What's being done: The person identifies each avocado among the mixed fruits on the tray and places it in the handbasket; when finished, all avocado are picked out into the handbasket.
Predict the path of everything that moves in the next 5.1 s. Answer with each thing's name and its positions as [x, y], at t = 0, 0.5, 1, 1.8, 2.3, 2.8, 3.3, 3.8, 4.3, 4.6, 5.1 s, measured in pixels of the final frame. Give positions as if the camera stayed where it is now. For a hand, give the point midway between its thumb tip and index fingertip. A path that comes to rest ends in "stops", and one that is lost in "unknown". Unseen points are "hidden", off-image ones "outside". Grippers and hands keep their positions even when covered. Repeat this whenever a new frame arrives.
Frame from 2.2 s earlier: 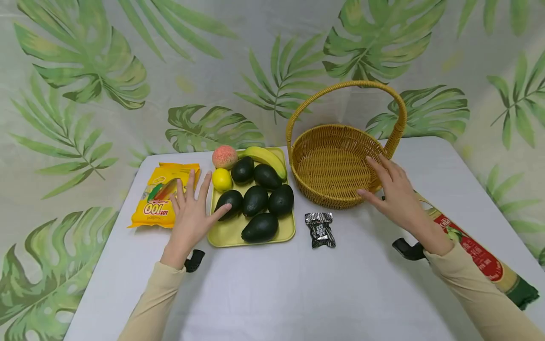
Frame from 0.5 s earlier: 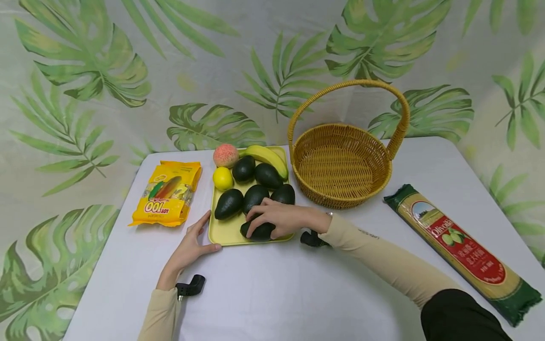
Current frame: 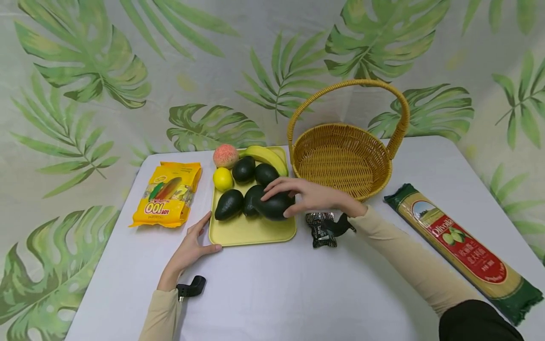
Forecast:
dark green avocado: [275, 207] [325, 154] [324, 147] [314, 153] stops
dark green avocado: [282, 199] [282, 199] [282, 199] [282, 199] [282, 199] [282, 199] [281, 201] [280, 202] [293, 189] [326, 167] [341, 151]
right hand: [277, 207] [329, 150] [326, 140] [321, 146] [326, 143] [303, 173] [280, 197] [276, 201] [293, 187] [326, 165] [342, 147]

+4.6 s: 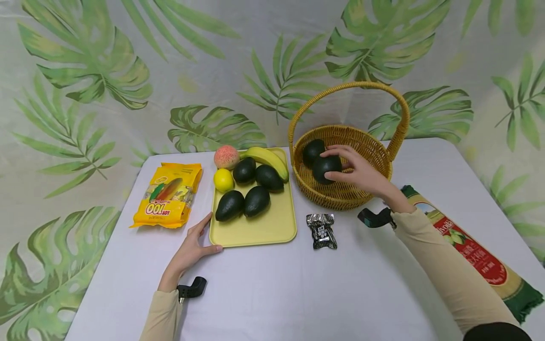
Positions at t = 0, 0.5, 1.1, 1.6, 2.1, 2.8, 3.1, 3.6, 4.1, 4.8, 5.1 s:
dark green avocado: [327, 169] [342, 152] [336, 160] [337, 157] [340, 154] [348, 153] stops
dark green avocado: [256, 201] [256, 201] [256, 201] [256, 201] [256, 201] [256, 201] [256, 201] [256, 203] [260, 204] [312, 164] [331, 159]
right hand: [326, 167] [342, 149] [337, 149] [337, 144] [340, 142] [305, 174] [274, 194] [253, 199] [257, 202] [318, 165] [328, 158]

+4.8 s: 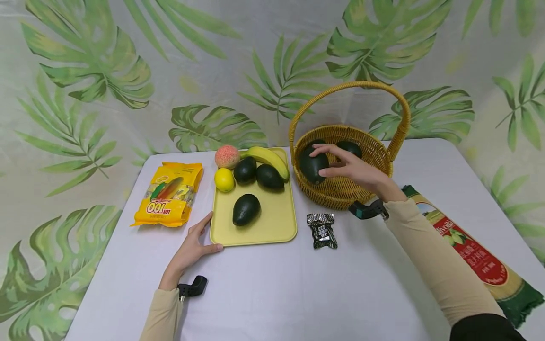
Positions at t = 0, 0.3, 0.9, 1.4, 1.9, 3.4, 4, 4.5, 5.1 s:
dark green avocado: [313, 164] [332, 159] [310, 170] stops
dark green avocado: [246, 209] [246, 209] [246, 209] [246, 209] [246, 209] [262, 200] [333, 167] [342, 159] [335, 166]
right hand: [319, 165] [329, 157] [313, 169] [317, 166] [302, 169] [259, 195] [331, 162] [337, 154] [335, 159]

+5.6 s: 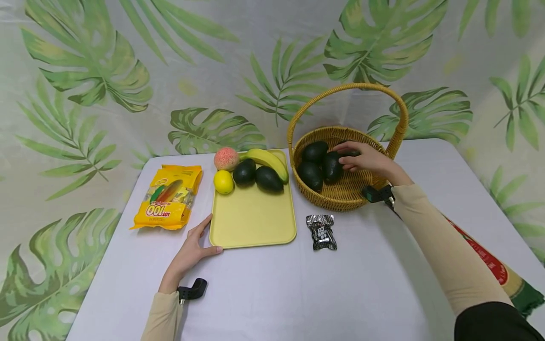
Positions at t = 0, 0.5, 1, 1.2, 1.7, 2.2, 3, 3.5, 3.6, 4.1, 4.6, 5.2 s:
dark green avocado: [269, 179] [269, 179] [269, 179] [267, 179] [265, 179] [264, 184] [330, 174] [340, 183] [338, 188] stops
right hand: [339, 155] [306, 167] [265, 176] [260, 177] [260, 180] [258, 182] [327, 169] [338, 180] [337, 183] [332, 176] [285, 177] [251, 169]

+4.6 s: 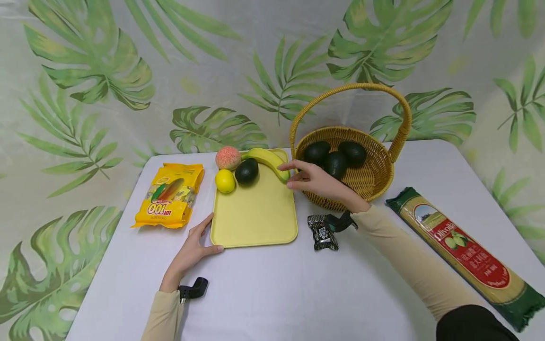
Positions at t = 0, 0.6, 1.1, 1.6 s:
right hand: [287, 177] [252, 169] [245, 169] [251, 171]

